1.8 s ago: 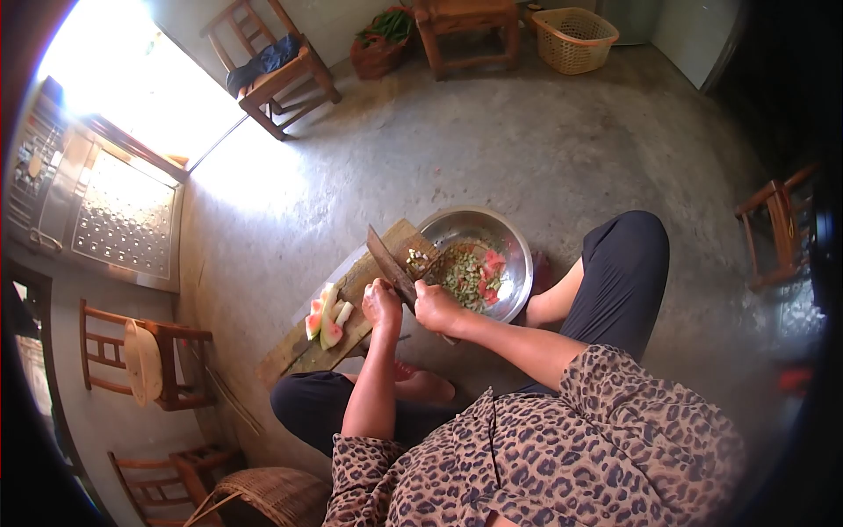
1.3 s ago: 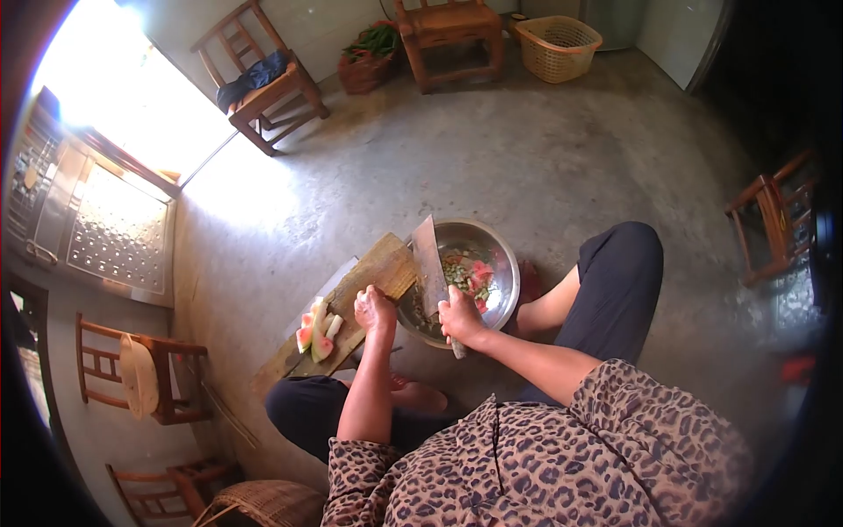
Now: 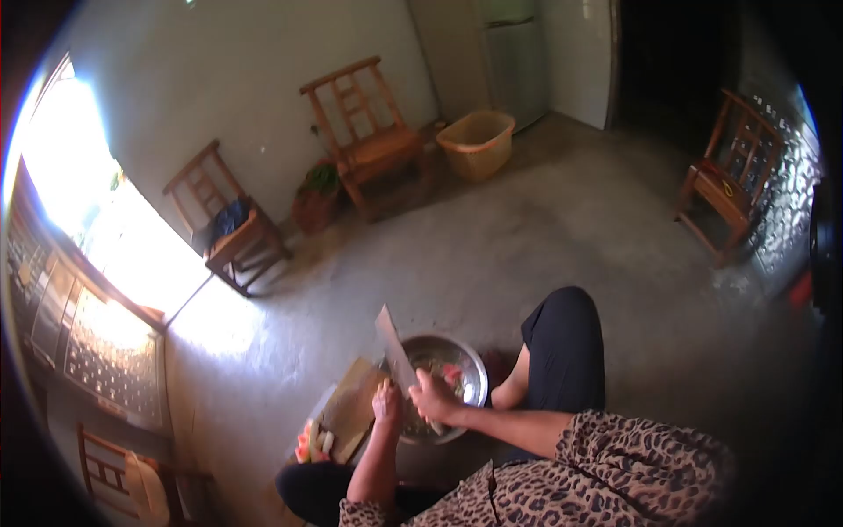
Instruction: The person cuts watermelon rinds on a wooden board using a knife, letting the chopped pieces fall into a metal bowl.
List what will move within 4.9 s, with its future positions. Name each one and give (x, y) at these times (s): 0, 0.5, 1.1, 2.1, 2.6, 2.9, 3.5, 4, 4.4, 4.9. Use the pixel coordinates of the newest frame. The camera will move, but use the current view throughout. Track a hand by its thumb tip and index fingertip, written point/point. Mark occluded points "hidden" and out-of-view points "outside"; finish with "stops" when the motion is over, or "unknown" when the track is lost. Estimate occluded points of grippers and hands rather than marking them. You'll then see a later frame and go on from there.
metal cleaver: (396, 350) (399, 357) (390, 381) (388, 384) (390, 376) (396, 367) (405, 354) stops
left hand: (398, 393)/(397, 389) (376, 379)/(389, 377) (370, 380)/(384, 374) (367, 377)/(376, 372) (376, 382)/(390, 378) (386, 385)/(394, 384) (400, 391)/(399, 376) (393, 387)/(390, 380) (386, 386)/(384, 380) (385, 388)/(362, 372)
right hand: (411, 388)/(418, 388) (411, 393)/(416, 393) (402, 408)/(407, 407) (406, 406)/(408, 403) (404, 398)/(410, 396) (409, 390)/(414, 389) (416, 380)/(422, 378) stops

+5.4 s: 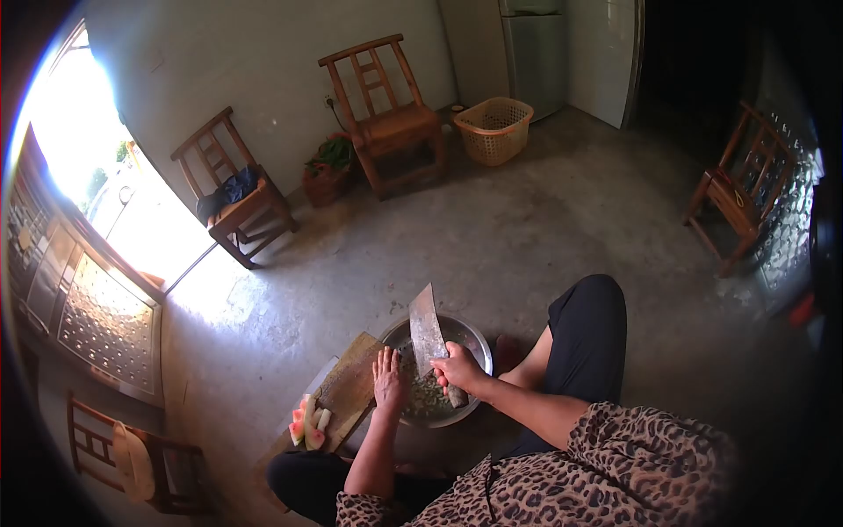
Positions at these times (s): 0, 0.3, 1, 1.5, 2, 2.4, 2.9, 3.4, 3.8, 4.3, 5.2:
metal cleaver: (427, 331) (427, 329) (425, 333) (406, 342) (398, 345) (401, 343) (402, 343) (403, 343) (405, 345) (395, 347) (380, 385)
long pale watermelon rind strip: (308, 410) (308, 410) (308, 410) (308, 410) (303, 405) (303, 405) (306, 402) (312, 394) (343, 372) (351, 368) (351, 374)
left hand: (406, 373)/(393, 351) (413, 381)/(415, 360) (391, 371)/(393, 361) (333, 387)/(322, 379) (319, 403)/(316, 399) (307, 413)/(297, 409) (319, 410)/(298, 403) (316, 399)/(310, 397) (345, 372)/(335, 371) stops
right hand: (432, 361)/(438, 361) (432, 360)/(440, 360) (431, 362)/(438, 361) (422, 367)/(428, 365) (418, 371)/(425, 370) (418, 371)/(424, 369) (418, 372)/(423, 368) (420, 372)/(425, 369) (421, 373)/(428, 370) (417, 381)/(427, 376) (428, 402)/(425, 393)

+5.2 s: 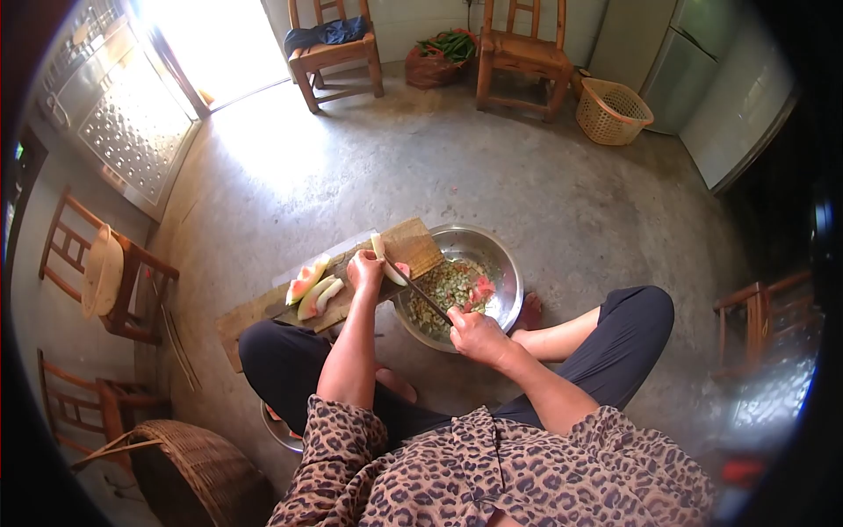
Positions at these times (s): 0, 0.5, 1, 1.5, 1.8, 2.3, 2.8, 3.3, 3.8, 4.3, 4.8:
metal cleaver: (419, 290) (419, 285) (420, 286) (419, 287) (415, 284) (413, 286) (412, 285) (410, 284) (422, 268) (442, 259) (440, 261)
left hand: (382, 260)/(374, 257) (381, 260)/(371, 256) (382, 259)/(373, 257) (380, 260)/(373, 257) (381, 260)/(372, 256) (383, 259)/(373, 257) (383, 259)/(374, 255) (382, 259)/(375, 256) (371, 258)/(365, 253) (405, 267)/(412, 258) (414, 263)/(409, 259)
right hand: (455, 330)/(458, 319) (458, 325)/(459, 316) (460, 326)/(460, 315) (461, 325)/(460, 317) (459, 322)/(460, 318) (455, 329)/(453, 319) (453, 331)/(451, 316) (446, 328)/(446, 314) (452, 311)/(454, 306) (468, 303)/(468, 298) (464, 308)/(470, 303)

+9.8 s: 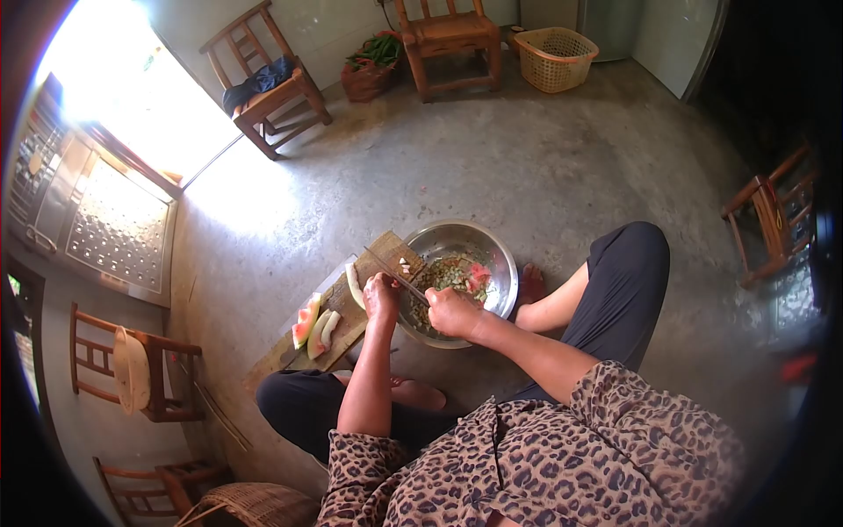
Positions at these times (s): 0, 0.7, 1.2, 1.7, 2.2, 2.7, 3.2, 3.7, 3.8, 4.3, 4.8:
metal cleaver: (396, 274) (395, 276) (405, 268) (403, 265) (414, 259) (424, 250) (425, 247) (427, 244) (424, 246) (440, 243) (431, 250)
long pale watermelon rind strip: (353, 286) (353, 286) (353, 286) (353, 286) (353, 286) (353, 286) (353, 286) (353, 286) (353, 286) (353, 286) (367, 277)
watermelon rind strip with pink flesh: (394, 282) (392, 283) (392, 283) (393, 280) (398, 274) (412, 267) hidden hidden hidden hidden hidden
left hand: (394, 281)/(391, 283) (398, 281)/(389, 289) (390, 284)/(389, 286) (387, 281)/(386, 282) (389, 279)/(389, 271) (413, 269)/(411, 265) (408, 282)/(410, 258) (407, 260)/(415, 254) (398, 254)/(410, 250) (399, 267)/(399, 267) (366, 291)/(360, 282)
right hand: (434, 308)/(436, 304) (433, 309)/(434, 304) (434, 302)/(437, 300) (436, 300)/(439, 298) (440, 292)/(445, 295) (450, 287)/(455, 289) (452, 284)/(457, 284) (450, 282)/(455, 285) (447, 282)/(453, 284) (454, 275)/(458, 275) (450, 285)/(454, 287)

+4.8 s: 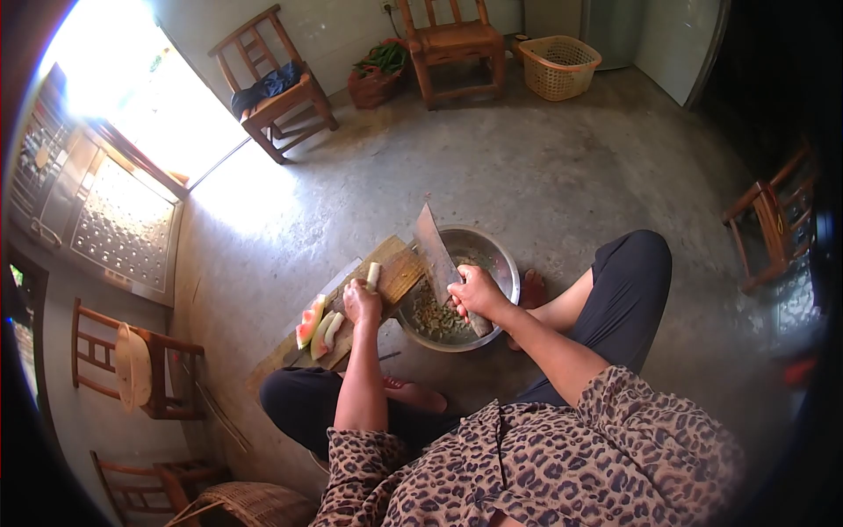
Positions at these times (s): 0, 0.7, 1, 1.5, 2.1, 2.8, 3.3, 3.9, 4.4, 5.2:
metal cleaver: (435, 253) (419, 260) (411, 264) (402, 273) (395, 255) (403, 271) (405, 256) (402, 263) (407, 258) (396, 257)
long pale watermelon rind strip: (371, 279) (401, 285) (397, 282) (398, 279) stops
left hand: (369, 293)/(364, 285) (399, 290)/(397, 280) (401, 284)/(392, 274) (405, 279)/(399, 276) stops
right hand: (452, 288)/(456, 290) (448, 294)/(454, 293) (445, 304)/(447, 299) (444, 313)/(445, 310) (431, 294)/(431, 289) (440, 310)/(442, 306) (433, 292)/(436, 288) (435, 299)/(436, 296) (434, 295)/(437, 291) (427, 296)/(429, 292)

